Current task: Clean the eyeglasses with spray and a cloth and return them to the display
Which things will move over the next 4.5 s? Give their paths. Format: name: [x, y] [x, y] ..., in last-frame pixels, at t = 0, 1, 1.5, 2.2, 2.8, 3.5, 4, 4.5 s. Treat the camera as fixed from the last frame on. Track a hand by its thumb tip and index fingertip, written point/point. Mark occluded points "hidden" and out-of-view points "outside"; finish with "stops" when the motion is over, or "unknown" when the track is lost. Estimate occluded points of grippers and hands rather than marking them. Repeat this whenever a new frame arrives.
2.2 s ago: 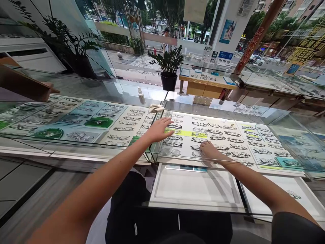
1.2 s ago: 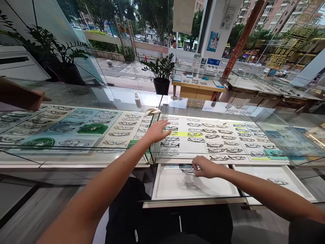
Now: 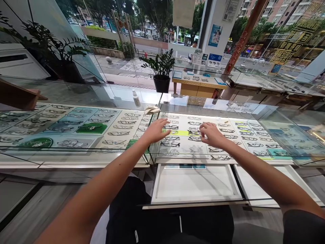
dark-framed eyeglasses: [195, 131] [195, 131] [195, 131] [194, 128] [196, 127] [198, 170] [195, 120] [194, 121]
right hand: [202, 137]/[204, 138] [197, 176]/[199, 177] [199, 139]/[197, 134] [197, 136]/[196, 136] [195, 134]/[195, 132] [208, 166]/[207, 168] [200, 118]/[200, 120] [200, 119]/[200, 120]

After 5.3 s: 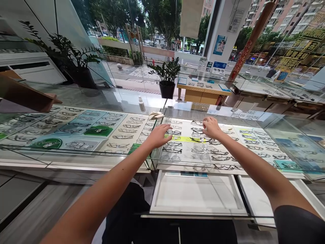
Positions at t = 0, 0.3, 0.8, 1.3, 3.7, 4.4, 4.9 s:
right hand: [204, 130]/[205, 130] [204, 130]/[205, 131] [197, 145]/[198, 144] [187, 162]/[188, 163] unknown

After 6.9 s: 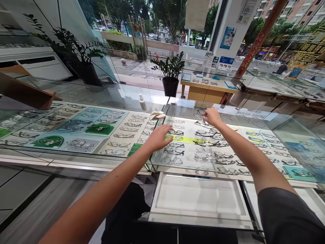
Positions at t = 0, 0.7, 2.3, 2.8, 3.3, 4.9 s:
thin metal-framed eyeglasses: hidden hidden [201, 121] [198, 139] [195, 155] [203, 110]
left hand: [173, 137]/[175, 132] [173, 137]/[175, 131] [171, 132]/[168, 125] [172, 132]/[168, 125] [172, 133]/[169, 125] [168, 131]/[168, 126]

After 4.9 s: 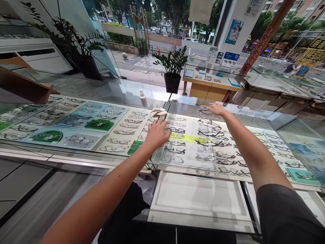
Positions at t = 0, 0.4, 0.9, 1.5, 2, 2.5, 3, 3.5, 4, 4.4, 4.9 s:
right hand: [207, 106]/[206, 109] [202, 142]/[201, 146] [191, 160]/[191, 164] [192, 124]/[192, 125] [185, 120]/[186, 120] [187, 120]/[187, 121] [186, 118]/[185, 118] [188, 118]/[187, 119] [184, 118]/[183, 120] [188, 117]/[186, 118] [185, 115]/[183, 117]

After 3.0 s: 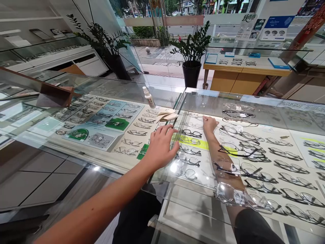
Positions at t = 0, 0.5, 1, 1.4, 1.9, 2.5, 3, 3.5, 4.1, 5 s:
pale rose-gold eyeglasses: [196, 116] [197, 118] [194, 121] [197, 118] [194, 113] [198, 115] [205, 137] [216, 173] outside [206, 103]
left hand: [177, 141]/[178, 133] [177, 141]/[178, 133] [177, 141]/[178, 133] [177, 141]/[178, 133] [177, 141]/[178, 133] [177, 141]/[178, 133] [177, 141]/[178, 132] [179, 141]/[180, 132] [162, 145]/[167, 137] [126, 141]/[127, 133]

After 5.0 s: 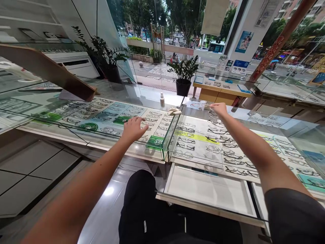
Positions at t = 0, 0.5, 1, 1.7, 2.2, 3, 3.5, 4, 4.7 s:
black-rimmed eyeglasses: [187, 129] [187, 129] [187, 129] [187, 129] [185, 128] [186, 128] [190, 138] [194, 179] [191, 114]
right hand: [209, 106]/[209, 106] [207, 108]/[207, 109] [201, 112]/[202, 116] [193, 144]/[193, 146] [189, 129]/[190, 129] [190, 128]/[188, 128] [194, 141]/[192, 140] [200, 184]/[200, 181] [197, 117]/[198, 117]

